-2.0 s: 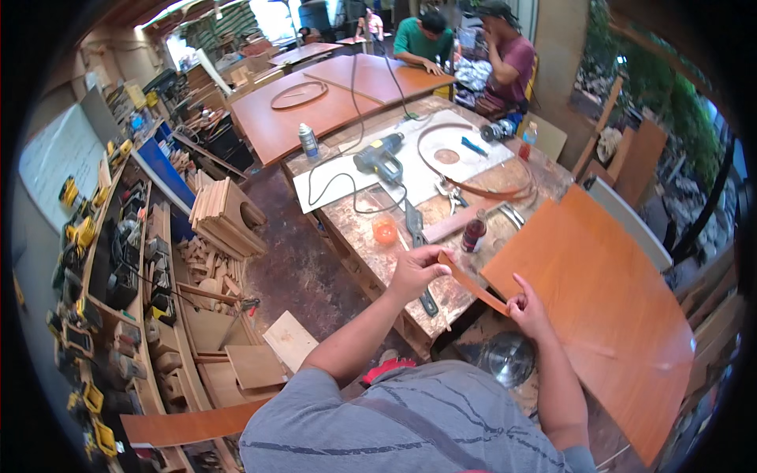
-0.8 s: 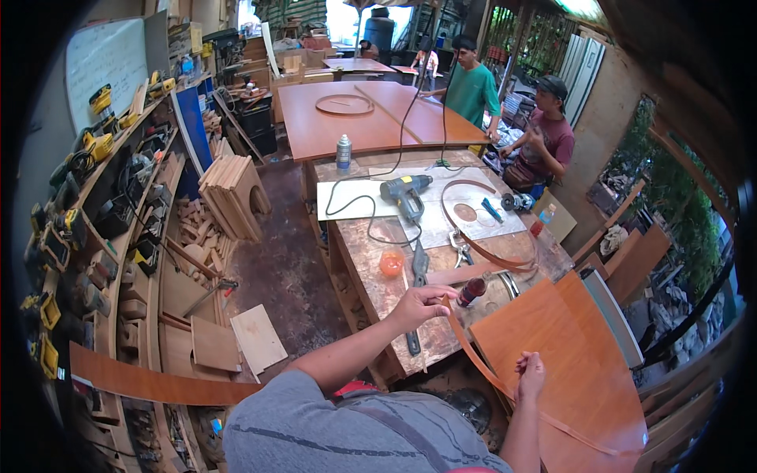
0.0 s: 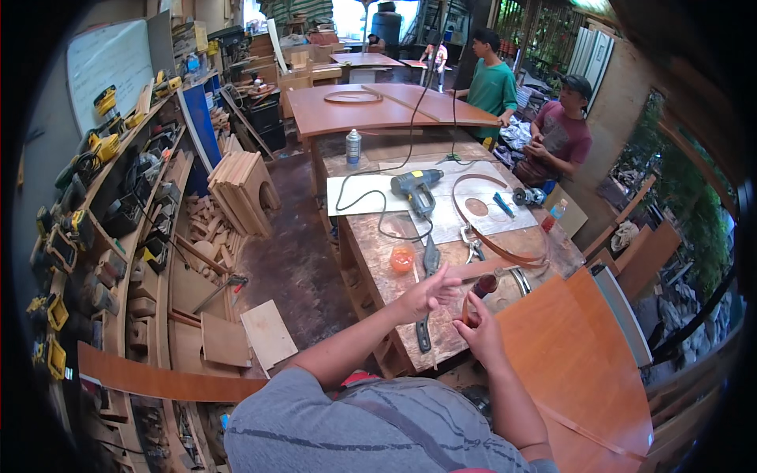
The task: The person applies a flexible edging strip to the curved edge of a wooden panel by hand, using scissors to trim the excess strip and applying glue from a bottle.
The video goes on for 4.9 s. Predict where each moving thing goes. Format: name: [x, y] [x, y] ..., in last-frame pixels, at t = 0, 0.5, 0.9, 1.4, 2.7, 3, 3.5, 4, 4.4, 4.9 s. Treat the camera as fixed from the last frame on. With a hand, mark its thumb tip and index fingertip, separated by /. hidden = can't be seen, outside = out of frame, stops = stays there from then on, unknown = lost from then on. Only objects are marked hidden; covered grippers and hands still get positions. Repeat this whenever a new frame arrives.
long wood-grain edging strip: [546, 410] [547, 415] [543, 411] [539, 412] hidden [528, 406] [531, 410] [537, 410] [534, 409] [540, 411]
left hand: [435, 296]/[451, 262] [424, 291]/[416, 302] [421, 297]/[421, 305] [418, 289]/[412, 296] [443, 322]/[438, 321] [430, 334]/[430, 330] [430, 336]/[422, 334] [437, 340]/[432, 340] [436, 336]/[426, 337] [451, 334]/[456, 317]

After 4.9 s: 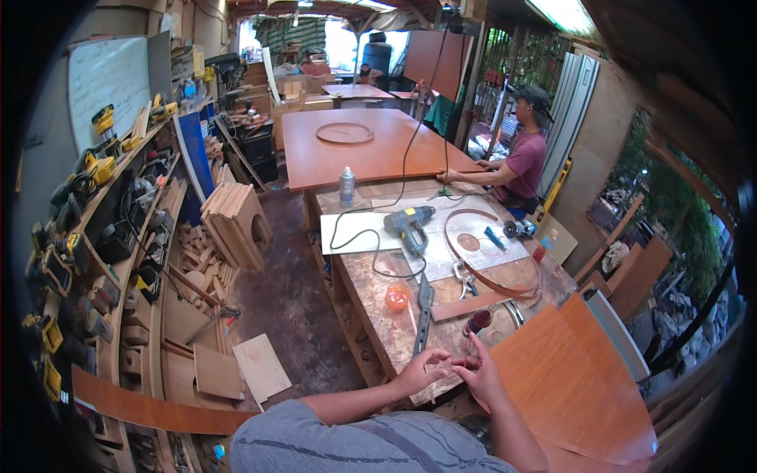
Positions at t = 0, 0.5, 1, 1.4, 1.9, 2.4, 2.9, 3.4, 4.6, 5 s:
long wood-grain edging strip: [539, 438] [532, 436] [483, 399] [493, 404] [485, 398] [486, 411] [496, 430] [511, 453] outside [514, 468]
left hand: [448, 370]/[452, 354] [455, 363]/[458, 352] [444, 331]/[447, 326] [423, 310]/[426, 306] [388, 300]/[391, 300] [402, 298]/[405, 298] [409, 311]/[412, 310] [441, 339]/[440, 340] [471, 355]/[465, 356] [465, 350]/[460, 353]
right hand: [456, 367]/[472, 333] [444, 376]/[466, 336] [477, 408]/[496, 375] [500, 419]/[518, 388] [530, 432]/[546, 401] [545, 453]/[555, 426] [564, 467]/[571, 441] outside/[590, 467] outside outside

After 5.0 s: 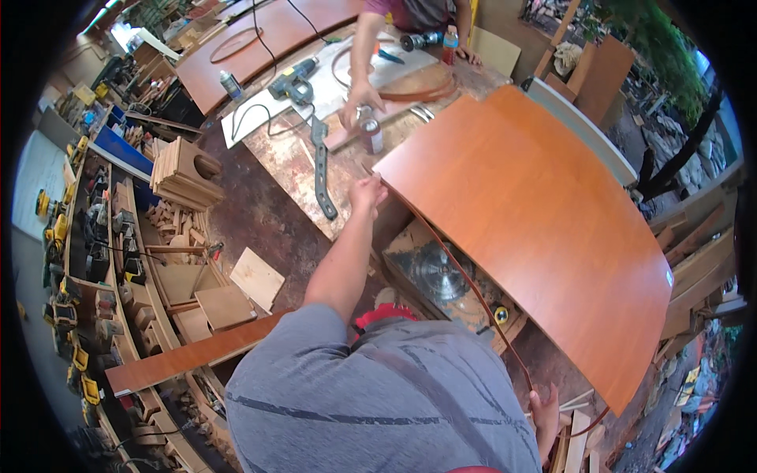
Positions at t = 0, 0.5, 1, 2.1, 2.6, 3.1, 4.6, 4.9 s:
long wood-grain edging strip: [480, 298] [482, 299] [488, 311] [488, 297] [490, 298] [494, 299] [483, 276] [481, 282]
left hand: [378, 171]/[378, 177] [387, 173]/[385, 179] [384, 174]/[383, 180] [380, 170]/[383, 175] [385, 167]/[387, 172] [390, 166]/[394, 171] [434, 217]/[433, 220] [430, 229]/[430, 233]
right hand: [532, 394]/[552, 382] [538, 394]/[554, 383] [540, 392]/[559, 384] [551, 384]/[568, 375] [548, 384]/[569, 375] [551, 381]/[571, 373] [551, 374]/[578, 369] [559, 364]/[591, 357]

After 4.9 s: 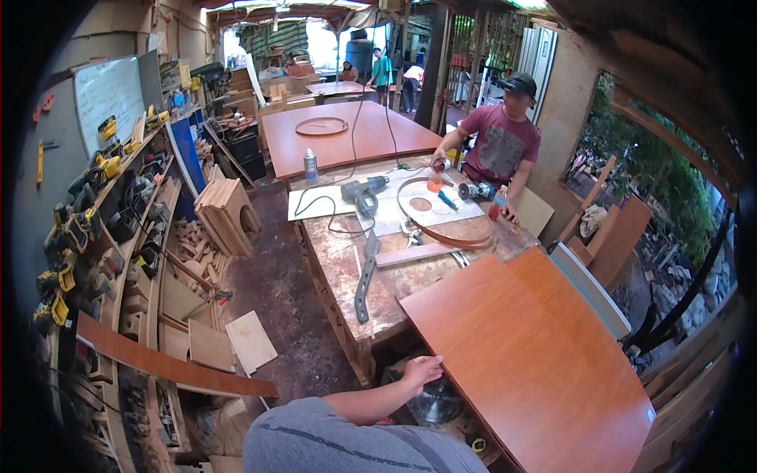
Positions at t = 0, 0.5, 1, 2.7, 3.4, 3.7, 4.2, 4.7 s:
long wood-grain edging strip: [471, 408] [471, 409] [472, 408] [496, 439] outside outside outside [486, 469]
left hand: [439, 354]/[438, 357] [443, 353]/[441, 356] [436, 336]/[435, 341] [473, 409]/[474, 413] [492, 429]/[492, 436] [492, 434]/[492, 440] [493, 430]/[492, 437] [457, 408]/[455, 409]

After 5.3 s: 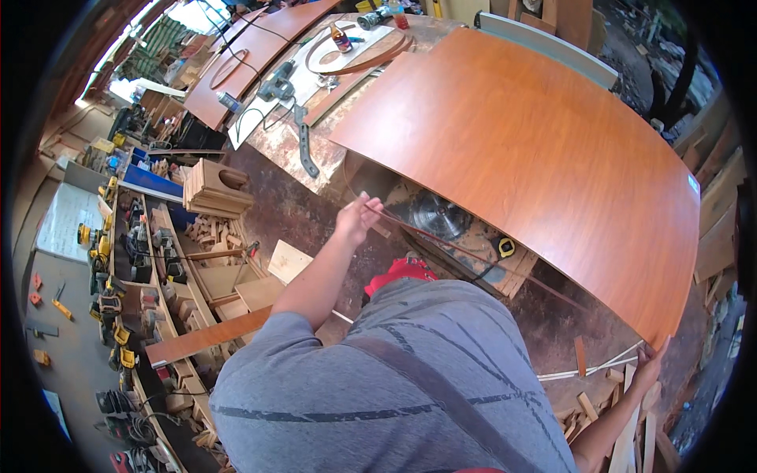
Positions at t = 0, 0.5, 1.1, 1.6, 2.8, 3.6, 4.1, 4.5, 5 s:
long wood-grain edging strip: [497, 265] [534, 274] [561, 279] [549, 291] [558, 276] [537, 261] [500, 251] [529, 259] [537, 260]
left hand: [364, 192]/[370, 196] [339, 163]/[348, 164] [348, 151]/[357, 154] [338, 163]/[346, 167] [345, 158]/[354, 161] [360, 159]/[373, 162] [342, 160]/[348, 164] [337, 149]/[353, 150] [322, 136]/[327, 138]
right hand: [643, 350]/[670, 334] [644, 342]/[658, 341] [645, 351]/[666, 355] [644, 361]/[668, 355] [654, 351]/[662, 365] [658, 356]/[658, 349] [663, 351]/[658, 350] [661, 354]/[662, 349] [656, 337]/[654, 338]

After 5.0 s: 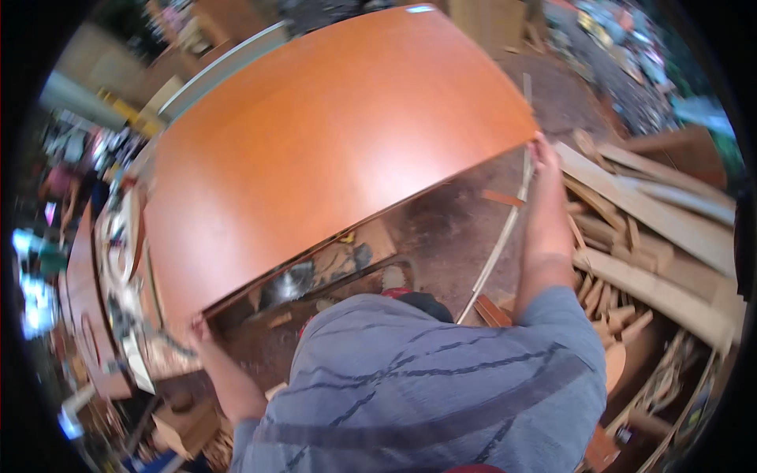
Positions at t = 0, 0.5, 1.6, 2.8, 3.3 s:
long wood-grain edging strip: [367, 221] [327, 243] [328, 242] [322, 253] [328, 248]
left hand: [178, 321]/[181, 319] [197, 309]/[200, 305] [188, 310]/[190, 307] [186, 315]/[187, 308] [186, 316]/[191, 311]
right hand: [531, 127]/[531, 129] [552, 125]/[548, 128] [559, 127]/[554, 131] [562, 132]/[555, 133] [546, 128]/[539, 129]

